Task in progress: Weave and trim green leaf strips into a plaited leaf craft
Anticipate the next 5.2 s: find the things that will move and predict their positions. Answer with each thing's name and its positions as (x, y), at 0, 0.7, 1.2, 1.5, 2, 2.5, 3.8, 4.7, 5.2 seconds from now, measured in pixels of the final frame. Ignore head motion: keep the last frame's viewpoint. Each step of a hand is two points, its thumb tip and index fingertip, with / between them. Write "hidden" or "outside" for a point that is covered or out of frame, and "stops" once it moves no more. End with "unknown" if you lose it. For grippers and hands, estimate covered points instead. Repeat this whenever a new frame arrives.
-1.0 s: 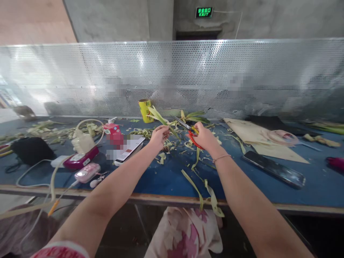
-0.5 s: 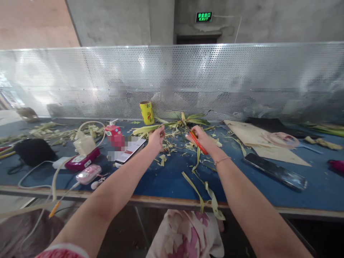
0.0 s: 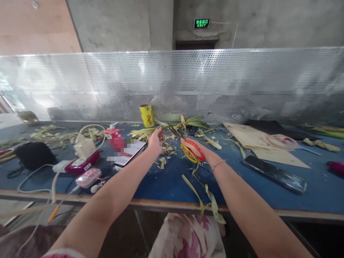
scissors with red and yellow handles: (187, 146) (188, 145) (187, 145) (188, 144) (189, 145) (188, 145) (187, 140) (194, 139) (192, 139)
bunch of pale green leaf strips: (152, 130) (156, 133) (156, 133) (155, 131) (149, 130) hidden (151, 127) (164, 120) (173, 120)
left hand: (161, 128)/(160, 129) (168, 128)/(166, 130) (168, 127)/(166, 130) (165, 127)/(164, 129) (159, 126)/(159, 130) unknown
right hand: (180, 140)/(187, 148) (181, 133)/(185, 144) (181, 131)/(184, 144) (181, 131)/(185, 145) (183, 133)/(187, 148) (181, 132)/(185, 144) (182, 145)/(186, 135) (191, 144)/(193, 132) (188, 144)/(192, 132)

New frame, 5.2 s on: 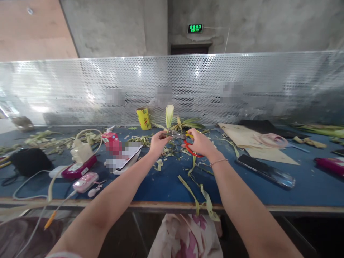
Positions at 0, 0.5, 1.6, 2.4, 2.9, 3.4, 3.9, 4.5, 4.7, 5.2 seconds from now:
scissors with red and yellow handles: (187, 140) (187, 142) (189, 140) (190, 139) (188, 141) (188, 141) (189, 142) (195, 137) (197, 152) (206, 152)
bunch of pale green leaf strips: (169, 123) (168, 126) (164, 126) (162, 123) (168, 124) (170, 126) (170, 128) (171, 125) (175, 128) (180, 132)
left hand: (172, 137)/(169, 133) (173, 138)/(170, 137) (171, 134)/(167, 135) (168, 132)/(165, 132) (173, 137)/(170, 135) (176, 138)/(172, 137) (176, 137)/(170, 139) (174, 137)/(173, 136) (175, 139)/(174, 138) (179, 146)/(176, 143)
right hand: (184, 145)/(187, 134) (184, 146)/(187, 136) (185, 145)/(189, 134) (186, 142)/(192, 133) (183, 145)/(187, 134) (185, 145)/(188, 135) (188, 144)/(191, 137) (193, 138)/(200, 136) (196, 147)/(199, 146) (179, 137)/(179, 138)

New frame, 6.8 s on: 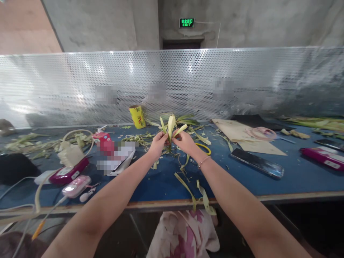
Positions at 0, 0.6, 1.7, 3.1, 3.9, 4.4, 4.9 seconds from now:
left hand: (170, 133)/(167, 137) (172, 133)/(169, 135) (170, 134)/(166, 134) (165, 131)/(164, 128) (162, 131)/(162, 131) (170, 133)/(170, 133) (171, 136)/(173, 135)
right hand: (172, 139)/(173, 137) (172, 137)/(172, 136) (167, 143)/(168, 138) (175, 130)/(176, 130) (179, 128)/(182, 129) (169, 135)/(173, 134) (170, 137)/(171, 137)

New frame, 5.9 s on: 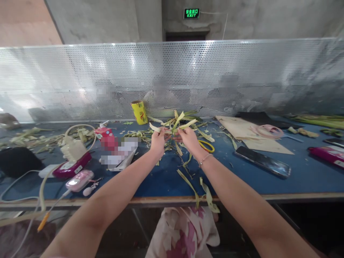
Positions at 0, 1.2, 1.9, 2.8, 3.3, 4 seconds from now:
bunch of pale green leaf strips: (173, 129) (162, 126) (169, 124) (170, 126) (174, 128) (168, 129)
left hand: (165, 128)/(166, 130) (169, 129)/(168, 127) (172, 129)/(172, 129) (168, 128)/(168, 128) (172, 130)/(173, 132) (166, 127)/(163, 129)
right hand: (176, 129)/(177, 130) (173, 133)/(168, 132) (174, 131)/(173, 130) (175, 128)/(175, 130) (177, 125)/(177, 129) (172, 131)/(171, 133)

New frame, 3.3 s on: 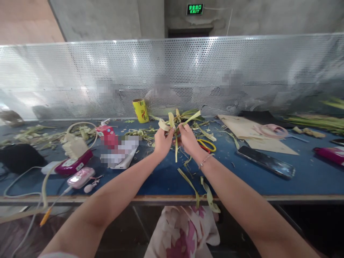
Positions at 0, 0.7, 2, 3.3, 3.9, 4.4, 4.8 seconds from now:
bunch of pale green leaf strips: (175, 127) (169, 127) (185, 127) (180, 130) (170, 129) (168, 131) (172, 131)
left hand: (173, 129)/(174, 130) (166, 126)/(164, 128) (175, 143)/(186, 129) (183, 137)/(181, 134) (169, 125)/(167, 126) (169, 131)/(165, 126) (173, 134)/(169, 129)
right hand: (178, 123)/(178, 127) (173, 129)/(172, 131) (185, 119)/(190, 127) (178, 131)/(180, 127) (175, 129)/(174, 125) (179, 138)/(175, 137) (184, 134)/(177, 134)

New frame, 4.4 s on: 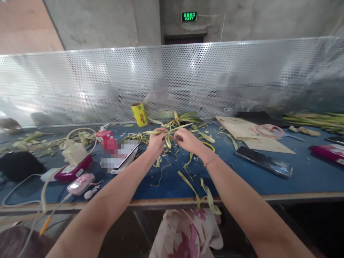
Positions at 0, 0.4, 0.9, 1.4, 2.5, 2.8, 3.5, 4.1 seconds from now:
bunch of pale green leaf strips: (167, 134) (171, 134) (171, 133) (171, 130) (176, 128) (178, 130) (174, 128) (172, 128)
left hand: (168, 134)/(164, 130) (172, 137)/(168, 132) (174, 136)/(167, 133) (169, 130)/(166, 130) (174, 130)/(173, 133) (174, 132)/(171, 137) (172, 130)/(171, 132) (172, 129)/(171, 132)
right hand: (178, 141)/(174, 141) (183, 137)/(176, 137) (176, 134)/(175, 132) (172, 135)/(177, 133) (171, 135)/(175, 133) (178, 137)/(173, 132) (174, 131)/(172, 131) (174, 132)/(173, 132)

